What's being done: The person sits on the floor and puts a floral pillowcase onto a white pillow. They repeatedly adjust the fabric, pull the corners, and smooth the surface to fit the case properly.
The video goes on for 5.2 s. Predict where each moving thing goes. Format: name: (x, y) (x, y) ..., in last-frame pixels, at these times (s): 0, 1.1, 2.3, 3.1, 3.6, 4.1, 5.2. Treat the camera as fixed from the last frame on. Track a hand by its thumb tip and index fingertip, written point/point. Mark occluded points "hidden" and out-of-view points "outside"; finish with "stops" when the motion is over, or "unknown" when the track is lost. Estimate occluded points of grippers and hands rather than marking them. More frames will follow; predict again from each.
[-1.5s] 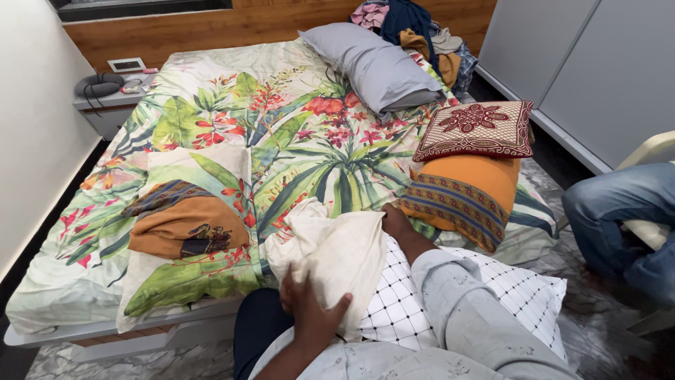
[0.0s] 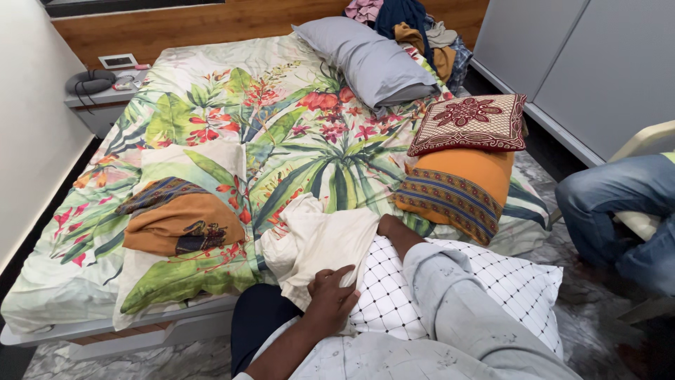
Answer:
white pillow with black grid pattern: (443, 296) (441, 295) (424, 284) (384, 250) (388, 254) (409, 261) (408, 268)
cream pillowcase with floral front: (322, 251) (328, 252) (324, 247) (293, 206) (292, 215) (306, 238) (303, 259)
left hand: (357, 298)/(358, 294) (344, 284)/(353, 293) (351, 279)/(355, 276) (297, 265)/(298, 255) (309, 241)/(298, 219) (338, 229)/(328, 206) (312, 219)/(305, 222)
right hand: (370, 216)/(377, 211) (374, 218)/(375, 220) (367, 214)/(366, 212) (338, 144)/(327, 151) (342, 166)/(337, 164) (337, 180)/(329, 182) (349, 237)/(346, 210)

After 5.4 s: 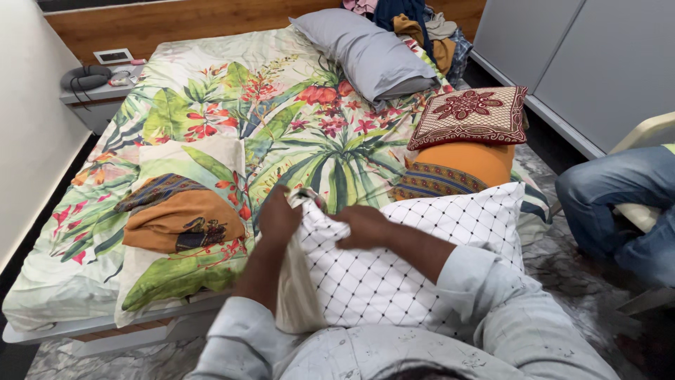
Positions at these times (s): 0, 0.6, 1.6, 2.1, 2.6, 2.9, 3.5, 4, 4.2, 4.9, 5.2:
white pillow with black grid pattern: (406, 264) (402, 266) (409, 257) (401, 248) (373, 239) (370, 242) (357, 251) (352, 252) (321, 253) (311, 274) (311, 275)
cream pillowcase with floral front: (295, 264) (295, 256) (313, 246) (328, 190) (310, 171) (311, 177) (287, 209) (289, 200) (301, 187) (296, 207) (298, 206)
left hand: (300, 207)/(287, 190) (332, 212)/(330, 208) (359, 258)/(354, 261) (339, 256)/(317, 230) (305, 226)/(304, 217) (329, 249)/(321, 246) (304, 245)/(289, 241) (290, 219)/(292, 226) (266, 207)/(267, 211) (251, 258)/(256, 258) (250, 260)/(249, 262)
right hand: (338, 250)/(330, 217) (324, 252)/(331, 236) (352, 278)/(348, 243) (358, 204)/(363, 187) (346, 172)/(353, 157) (347, 161)/(351, 156) (385, 223)/(401, 201) (394, 241)/(392, 229) (375, 239)/(365, 233) (350, 224)/(348, 214) (357, 215)/(352, 216)

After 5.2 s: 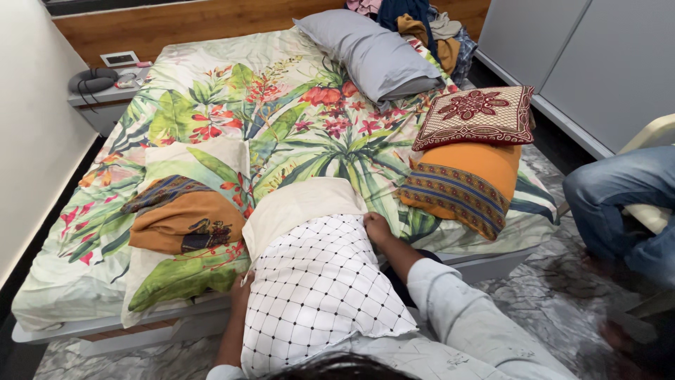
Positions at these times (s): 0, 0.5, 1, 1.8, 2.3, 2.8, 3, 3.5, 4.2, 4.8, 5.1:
white pillow with black grid pattern: (316, 277) (321, 287) (324, 285) (327, 279) (330, 279) (326, 281) stops
cream pillowcase with floral front: (304, 207) (318, 214) (321, 215) (323, 213) (325, 214) (314, 218) (318, 216) stops
left hand: (255, 261)/(255, 263) (255, 274)/(257, 272) (268, 264)/(265, 250) (288, 258)/(282, 261) (293, 257)/(282, 270) (283, 257)/(270, 265) (276, 257)/(270, 258) (337, 227)/(329, 235) (424, 250)/(417, 244) (301, 200)/(295, 228) (269, 275)/(267, 268)
right hand: (362, 216)/(358, 216) (386, 236)/(378, 239) (410, 182)/(407, 192) (379, 224)/(379, 231) (377, 210)/(388, 213) (314, 180)/(318, 191) (356, 239)/(359, 235) (338, 230)/(345, 238) (376, 237)/(362, 238) (303, 211)/(294, 218) (371, 239)/(375, 234)

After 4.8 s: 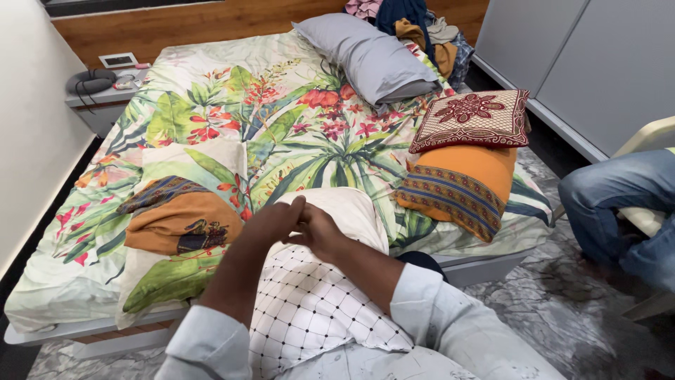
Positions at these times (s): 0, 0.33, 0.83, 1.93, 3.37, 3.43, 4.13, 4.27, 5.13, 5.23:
white pillow with black grid pattern: (322, 283) (321, 278) (328, 262) (279, 174) (335, 270) (330, 254) (336, 237) (337, 239) (327, 247) (328, 250)
cream pillowcase with floral front: (332, 211) (318, 215) (316, 194) (298, 252) (321, 182) (313, 160) (327, 176) (328, 177) (328, 191) (331, 194)
left hand: (298, 200)/(292, 228) (266, 275)/(264, 269) (259, 240)/(261, 228) (193, 201)/(199, 184) (279, 228)/(270, 213) (271, 214)/(260, 195) (289, 231)/(287, 232) (288, 231)/(287, 231) (264, 248)/(262, 248) (266, 249)/(265, 249)
right hand: (300, 211)/(291, 218) (367, 239)/(371, 235) (370, 215)/(365, 218) (389, 163)/(403, 167) (373, 188)/(379, 183) (371, 174)/(381, 164) (366, 216)/(364, 208) (365, 212)/(363, 205) (370, 247)/(371, 241) (378, 254)/(376, 246)

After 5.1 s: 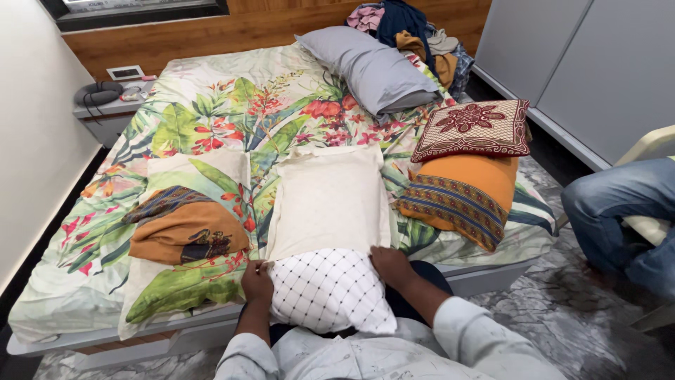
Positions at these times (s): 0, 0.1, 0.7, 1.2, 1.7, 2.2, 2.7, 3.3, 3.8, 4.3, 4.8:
white pillow with black grid pattern: (329, 259) (330, 262) (333, 266) (335, 264) (325, 258) (325, 243) (327, 259) (350, 260) (332, 277) (333, 277) (336, 285)
cream pillowcase with floral front: (330, 203) (333, 206) (332, 210) (333, 210) (331, 202) (331, 190) (333, 194) (331, 199) (329, 207) (329, 212) (329, 226)
left hand: (265, 260)/(264, 260) (268, 261)/(267, 260) (269, 270)/(268, 268) (277, 271)/(274, 267) (273, 274)/(267, 275) (259, 247)/(257, 248) (242, 258)/(238, 259) (251, 261)/(250, 264) (275, 268)/(270, 251) (281, 261)/(275, 252) (273, 305)/(274, 291)
right hand: (372, 259)/(373, 253) (380, 266)/(379, 258) (386, 265)/(386, 263) (387, 266)/(390, 260) (379, 252)/(384, 254) (403, 238)/(401, 233) (388, 240)/(387, 240) (413, 246)/(413, 247) (364, 245)/(364, 233) (378, 269)/(364, 245) (384, 281)/(384, 276)

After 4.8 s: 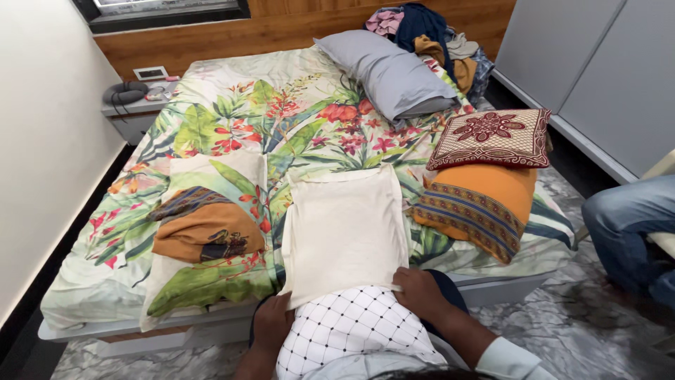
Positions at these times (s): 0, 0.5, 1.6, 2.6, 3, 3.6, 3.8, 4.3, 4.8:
white pillow with black grid pattern: (350, 290) (346, 291) (334, 229) (330, 281) (331, 271) (344, 283) (343, 281) (345, 299) (344, 289)
cream pillowcase with floral front: (345, 232) (342, 233) (316, 182) (325, 225) (325, 215) (334, 230) (333, 227) (337, 248) (334, 243)
left hand: (288, 307)/(289, 294) (289, 305)/(282, 292) (276, 246)/(286, 244) (266, 319)/(262, 309) (268, 263)/(268, 268) (300, 286)/(292, 291) (303, 279)/(293, 279) (294, 326)/(298, 329) (280, 303)/(297, 302)
right hand: (397, 289)/(397, 284) (400, 294)/(399, 290) (401, 234)/(391, 234) (381, 288)/(379, 271) (387, 247)/(386, 244) (407, 276)/(400, 279) (396, 260)/(392, 268) (395, 298)/(404, 313) (403, 275)/(393, 273)

